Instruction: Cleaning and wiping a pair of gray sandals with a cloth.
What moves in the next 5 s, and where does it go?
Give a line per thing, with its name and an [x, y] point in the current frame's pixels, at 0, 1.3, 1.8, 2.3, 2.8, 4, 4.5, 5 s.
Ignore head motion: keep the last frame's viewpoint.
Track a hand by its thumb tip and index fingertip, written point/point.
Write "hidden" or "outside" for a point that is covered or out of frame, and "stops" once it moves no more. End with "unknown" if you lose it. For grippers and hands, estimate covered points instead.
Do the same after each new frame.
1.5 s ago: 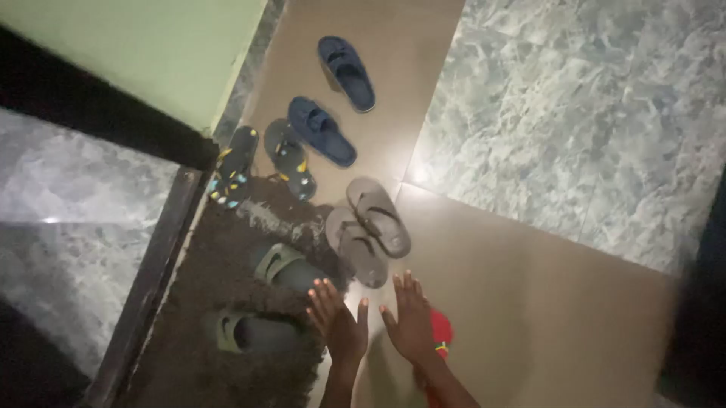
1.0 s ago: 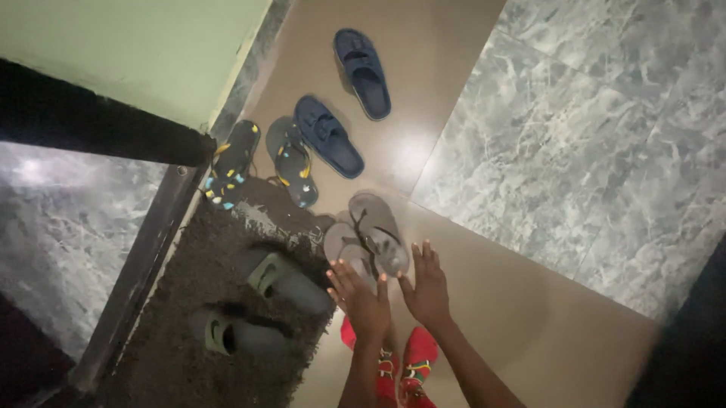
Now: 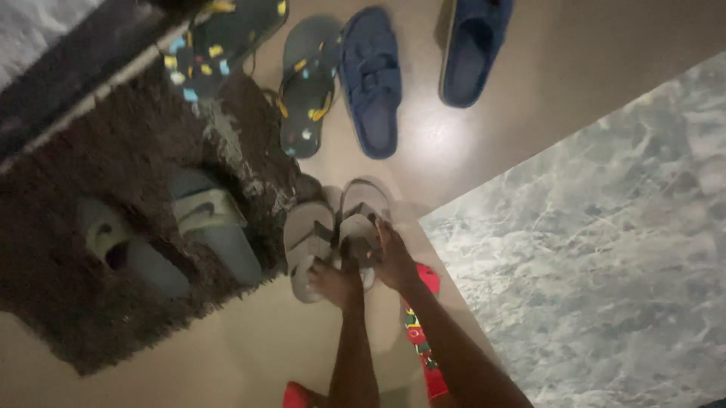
gray flip-flop sandal: [310, 249] outside outside outside outside outside outside outside
gray flip-flop sandal: [363, 230] outside outside outside outside outside stops
beige cloth: hidden [35, 236] [35, 236] [35, 236] [192, 386] outside outside outside
left hand: [349, 254]/[313, 256] [306, 377]/[306, 387] [293, 375]/[296, 383] outside outside outside outside outside
right hand: [370, 252]/[379, 218] [371, 315]/[365, 304] [312, 339]/[308, 330] [231, 362]/[223, 360] [171, 398]/[184, 383] outside outside outside

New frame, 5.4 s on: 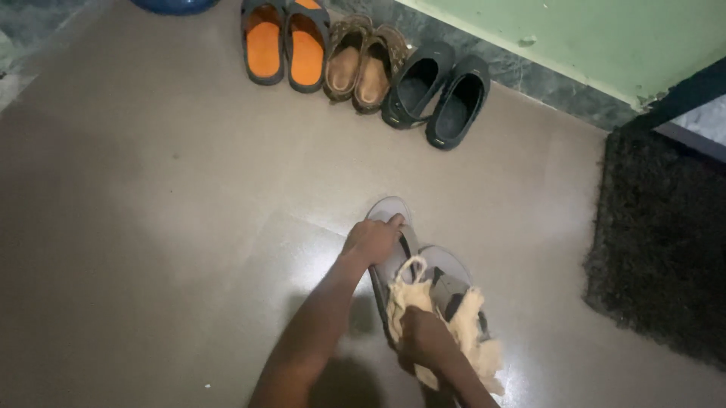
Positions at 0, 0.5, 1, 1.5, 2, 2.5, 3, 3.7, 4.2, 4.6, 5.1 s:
gray flip-flop sandal: [394, 267] [391, 259] [386, 246] [391, 249] stops
beige cloth: [440, 329] [444, 307] [418, 304] [418, 314] [441, 337] [432, 328] [430, 338] [436, 335] [434, 327] [435, 329] [435, 343]
left hand: [399, 229]/[398, 220] [398, 228]/[395, 205] [381, 216]/[384, 205] [389, 223]/[387, 214] [392, 221]/[389, 213] [395, 225]/[390, 215] [396, 227]/[392, 215] [397, 228]/[392, 213] [399, 224]/[393, 216] [392, 221]/[389, 214] [398, 219]/[393, 213]
right hand: [403, 338]/[408, 328] [460, 297]/[447, 279] [386, 271]/[380, 240] [393, 278]/[383, 264] [414, 323]/[408, 315] [399, 274]/[391, 248] [407, 299]/[396, 280] [415, 302]/[402, 280] [403, 254]/[401, 237] [405, 269]/[396, 251] [408, 323]/[396, 301]

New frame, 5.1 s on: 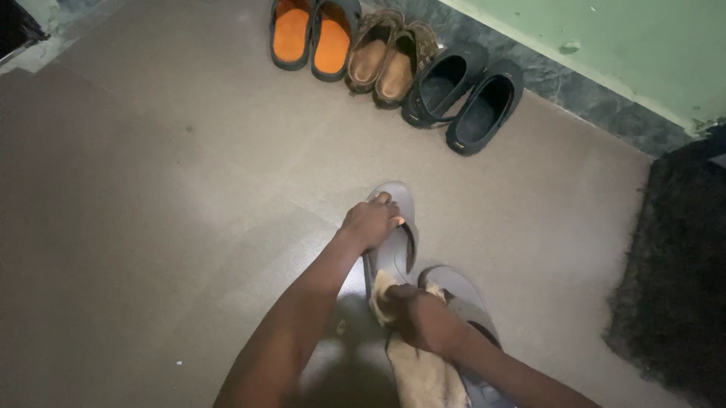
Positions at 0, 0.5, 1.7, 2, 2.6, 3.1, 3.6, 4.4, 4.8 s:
gray flip-flop sandal: [389, 252] [391, 257] [384, 247] [379, 256] [380, 260] [382, 260] [384, 255] [383, 252] [366, 247]
beige cloth: [420, 354] [422, 329] [418, 356] [432, 322] [422, 315] [429, 301] [426, 291] [421, 301] [423, 308]
left hand: [401, 220]/[398, 214] [394, 211]/[391, 208] [396, 232]/[402, 206] [397, 241]/[397, 226] [389, 235]/[385, 229] [389, 239]/[387, 231] [390, 236]/[388, 229] [393, 229]/[392, 219] [389, 234]/[385, 210]
right hand: [393, 327]/[385, 303] [405, 266]/[396, 246] [406, 326]/[395, 310] [457, 255]/[442, 243] [415, 256]/[399, 236] [412, 245]/[402, 222] [421, 212]/[412, 192] [421, 256]/[404, 227] [426, 267]/[403, 250]

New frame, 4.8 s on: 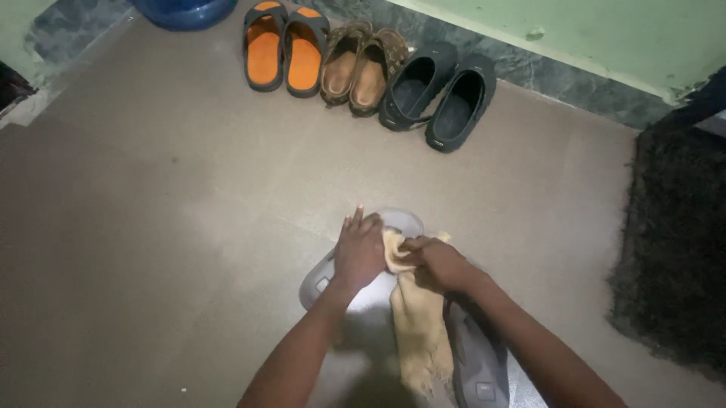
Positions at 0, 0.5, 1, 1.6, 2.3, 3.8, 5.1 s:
beige cloth: [420, 314] [427, 302] [423, 296] stops
left hand: [380, 242]/[373, 219] [388, 252]/[382, 235] [399, 275]/[389, 270] [395, 297]/[389, 264] [396, 293]/[380, 281] [393, 279]/[384, 264] [345, 224]/[354, 209]
right hand: [419, 272]/[394, 257] [424, 248]/[412, 229] [390, 250]/[371, 236] [414, 241]/[397, 225] [383, 250]/[361, 235] [386, 240]/[369, 227] [381, 247]/[363, 222]

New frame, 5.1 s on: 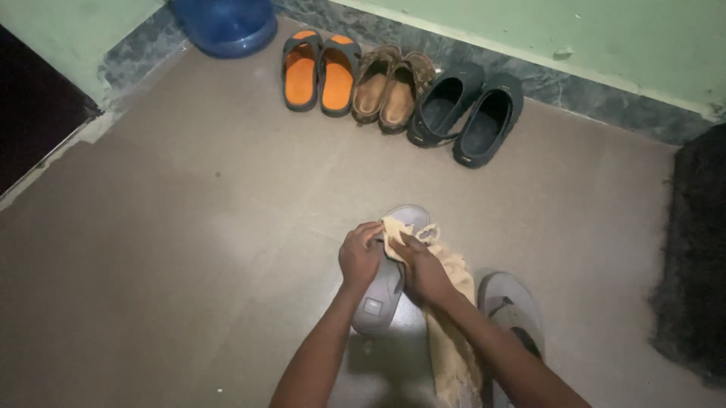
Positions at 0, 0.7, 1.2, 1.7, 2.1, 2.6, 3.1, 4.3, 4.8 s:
beige cloth: [448, 308] [446, 317] [443, 334] [452, 323] [443, 327] [440, 331] [443, 346] [440, 330] [442, 342]
left hand: [371, 240]/[380, 225] [378, 238]/[383, 228] [384, 235]/[382, 223] [402, 248]/[381, 237] [391, 244]/[384, 236] [388, 240]/[383, 233] [394, 240]/[382, 235] [394, 239]/[382, 235] [400, 239]/[386, 232]
right hand: [406, 263]/[389, 238] [408, 290]/[387, 268] [396, 342]/[383, 313] [461, 262]/[455, 248] [406, 272]/[396, 252] [408, 302]/[396, 281] [426, 332]/[404, 324] [407, 266]/[400, 256] [418, 308]/[407, 295]

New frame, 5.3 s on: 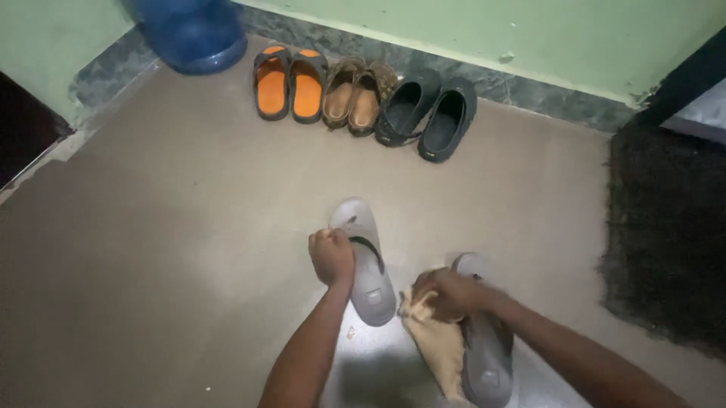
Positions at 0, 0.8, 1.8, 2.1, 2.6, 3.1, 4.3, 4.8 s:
gray flip-flop sandal: [364, 261] [378, 264] [385, 252] [378, 254] [383, 251] stops
beige cloth: [436, 338] [442, 321] [425, 295] [432, 309] [432, 314] [425, 293] [433, 309] [429, 305]
left hand: [345, 227]/[341, 231] [363, 274]/[372, 218] [355, 240]/[355, 233] [359, 238]/[355, 237] [356, 240]/[357, 236] [355, 238]/[356, 234] [368, 250]/[377, 226] [387, 284]/[381, 249]
right hand: [432, 309]/[412, 306] [436, 275]/[420, 274] [370, 273]/[357, 256] [389, 279]/[386, 272] [405, 275]/[408, 269] [369, 259]/[360, 243] [432, 249]/[426, 236] [401, 268]/[387, 247]

